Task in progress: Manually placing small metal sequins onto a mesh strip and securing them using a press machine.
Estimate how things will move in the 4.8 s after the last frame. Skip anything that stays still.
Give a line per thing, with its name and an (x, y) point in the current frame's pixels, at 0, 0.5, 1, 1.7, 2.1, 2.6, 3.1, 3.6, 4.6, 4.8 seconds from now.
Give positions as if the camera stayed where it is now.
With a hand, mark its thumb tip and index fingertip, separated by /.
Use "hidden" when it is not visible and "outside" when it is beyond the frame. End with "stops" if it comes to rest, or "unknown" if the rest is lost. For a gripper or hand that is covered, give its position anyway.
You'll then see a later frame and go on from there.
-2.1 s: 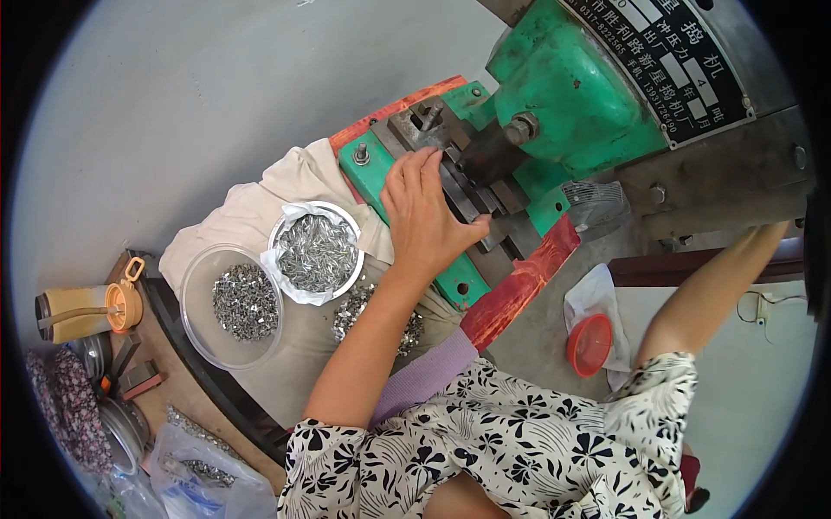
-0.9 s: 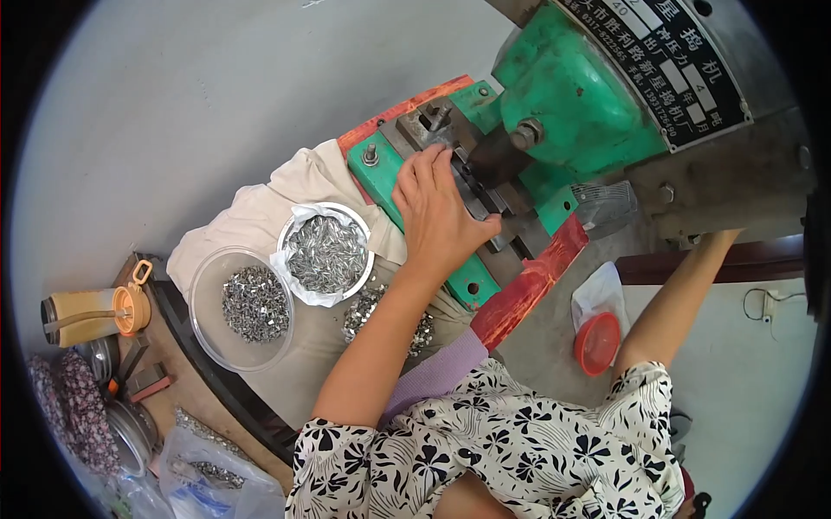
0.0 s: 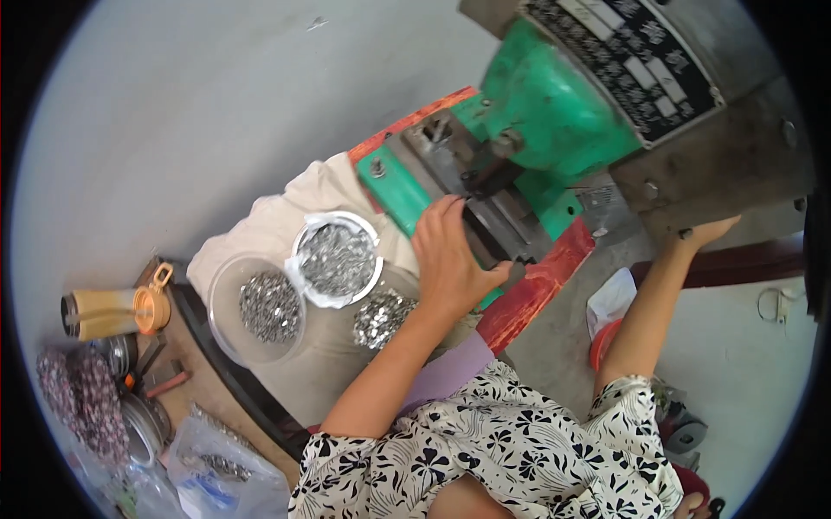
grooved dark metal jig bar: (482, 237) (491, 226) (499, 216) (438, 274) (246, 306) (336, 358) (418, 395) (413, 399) (390, 398) (390, 398)
flat dark metal cover bar: (488, 232) (501, 217) (513, 203) (463, 247) (268, 273) (462, 340) (521, 301) (504, 312) (492, 314) (492, 314)
right hand: (722, 186)/(722, 176) (543, 194)/(530, 183) (551, 240)/(558, 221) (472, 256)/(474, 228) (295, 277)/(288, 246) (485, 312)/(482, 306) (548, 288)/(542, 288) (518, 299)/(523, 285) (389, 374)/(385, 365) (397, 372)/(399, 367)

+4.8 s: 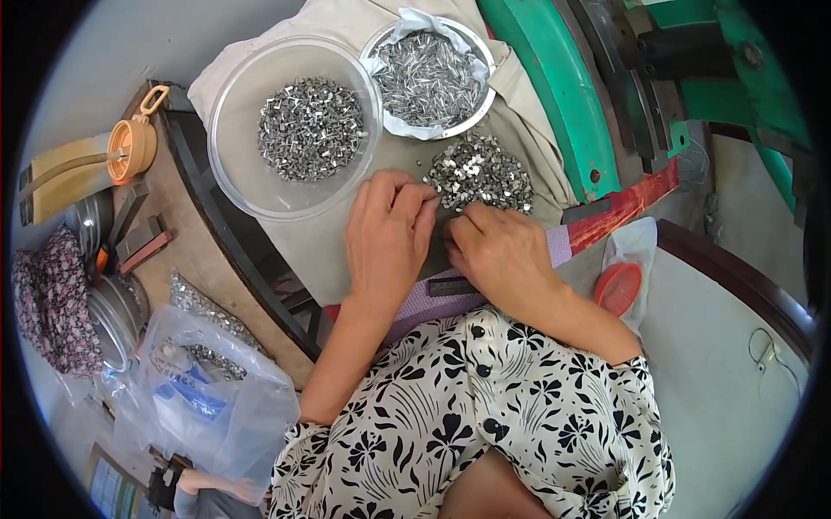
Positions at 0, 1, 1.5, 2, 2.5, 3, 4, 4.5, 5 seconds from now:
grooved dark metal jig bar: (460, 285) (460, 285) (460, 285) (453, 273) (449, 271) (448, 281) (453, 278) stops
left hand: (428, 206)/(424, 195) (406, 232)/(406, 217) (406, 242)/(405, 225) (443, 288)/(440, 267) (430, 281)/(422, 264) (430, 294)/(422, 275) (427, 296)/(424, 287) stops
right hand: (459, 248)/(464, 242) (463, 228)/(451, 213) (453, 242)/(450, 232) (479, 242)/(479, 234) (460, 278)/(460, 270) (462, 250)/(453, 238) (467, 229)/(461, 219) (448, 223)/(445, 215) (458, 228)/(458, 220)

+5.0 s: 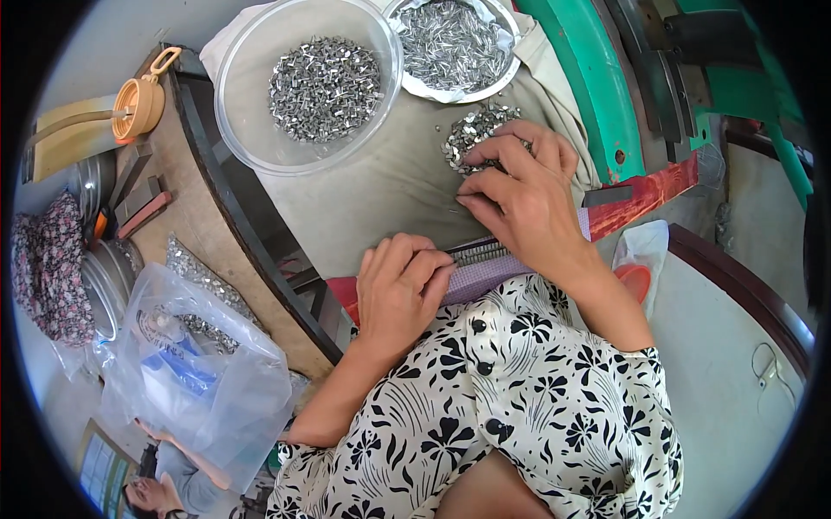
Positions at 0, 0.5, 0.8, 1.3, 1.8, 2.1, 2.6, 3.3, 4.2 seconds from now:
left hand: (444, 275)/(441, 262) (436, 231)/(431, 220) (447, 198)/(445, 187) (424, 213)/(418, 205) (419, 218)/(411, 213) (438, 273)/(437, 263) (450, 273)/(449, 259) (452, 279)/(447, 256) (464, 272)/(459, 253)
right hand: (474, 203)/(475, 193) (488, 257)/(492, 248) (498, 248)/(496, 233) (470, 190)/(470, 181) (477, 201)/(478, 191) (495, 255)/(497, 246) (478, 233)/(475, 221) (477, 93)/(476, 78) (487, 201)/(489, 193)

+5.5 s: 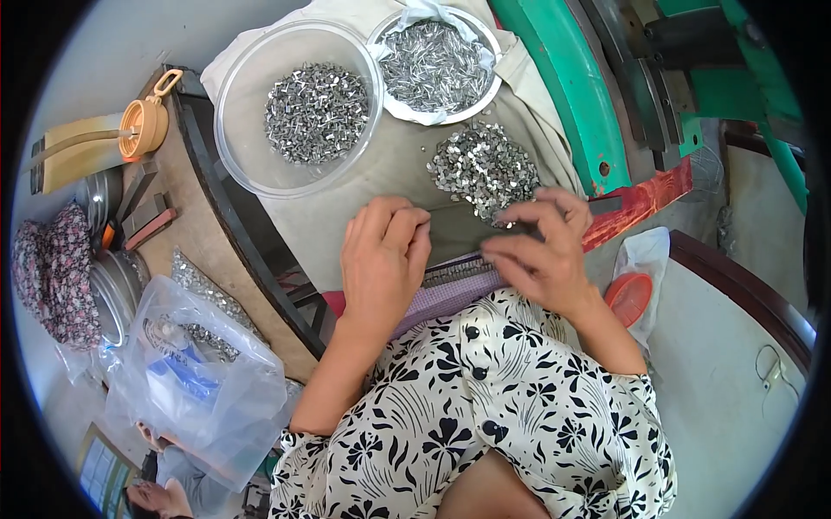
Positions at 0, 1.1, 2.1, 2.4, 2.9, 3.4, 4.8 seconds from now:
grooved dark metal jig bar: (456, 270) (478, 263) (479, 262) (477, 264) (477, 267) (475, 269) (463, 273)
left hand: (423, 229)/(421, 219) (462, 281)/(460, 268) (458, 281)/(459, 270) (460, 281)/(459, 270) (460, 287)/(456, 265) (458, 285)/(455, 272) (444, 293)/(440, 276)
right hand: (494, 258)/(491, 245) (474, 227)/(478, 221) (477, 213)/(474, 206) (494, 240)/(500, 231) (501, 239)/(498, 229) (486, 231)/(484, 223) (493, 263)/(499, 255)

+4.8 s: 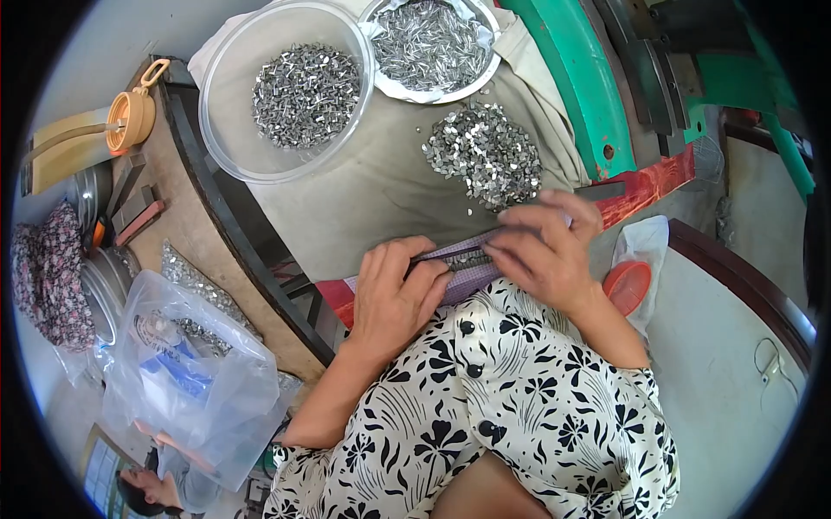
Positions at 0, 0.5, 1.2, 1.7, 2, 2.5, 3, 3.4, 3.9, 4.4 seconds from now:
grooved dark metal jig bar: (461, 259) (459, 260) (476, 259) (465, 259) (472, 257) (485, 252) (477, 257) (468, 259) (467, 258) (450, 264)
left hand: (442, 281)/(437, 264) (449, 278)/(442, 257) (467, 272)/(467, 259) (455, 276)/(450, 256) (457, 273)/(456, 259) (476, 266)/(477, 256) (470, 274)/(464, 256) (456, 277)/(451, 260) (451, 273)/(450, 260) (434, 284)/(425, 262)
right hand: (492, 249)/(499, 241) (477, 219)/(481, 211) (494, 262)/(496, 252) (485, 217)/(484, 209) (489, 220)/(490, 212) (489, 225)/(491, 215) (500, 253)/(503, 244) (497, 265)/(495, 258) (492, 267)/(489, 258) (498, 275)/(489, 261)

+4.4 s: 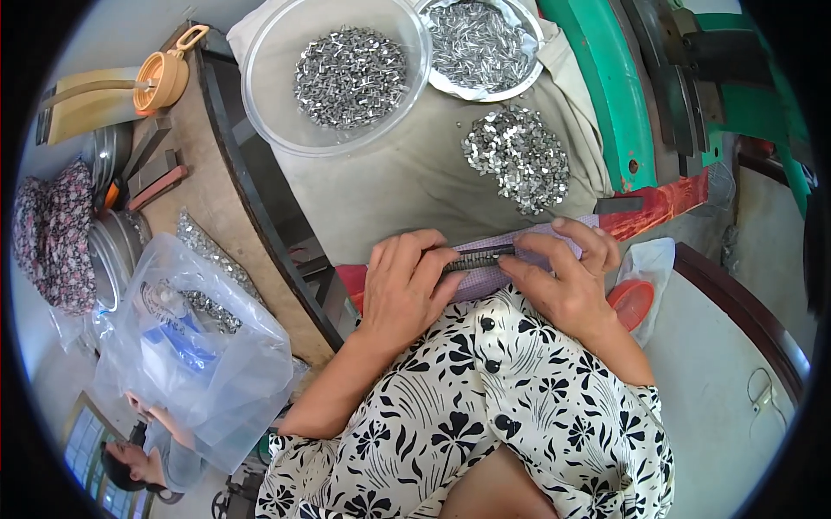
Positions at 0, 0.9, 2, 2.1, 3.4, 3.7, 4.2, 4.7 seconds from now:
grooved dark metal jig bar: (473, 259) (470, 260) (455, 238) (455, 238) (458, 246) stops
left hand: (453, 279)/(448, 256) (430, 283)/(425, 259) (421, 263)/(412, 232) (422, 262)/(412, 232) (424, 264)/(420, 246) stops
right hand: (518, 275)/(511, 261) (520, 272)/(522, 252) (506, 241)/(507, 236) (507, 242)/(507, 236) (515, 253)/(518, 232) (512, 254)/(518, 232) (513, 254)/(522, 232) (505, 264)/(509, 247)

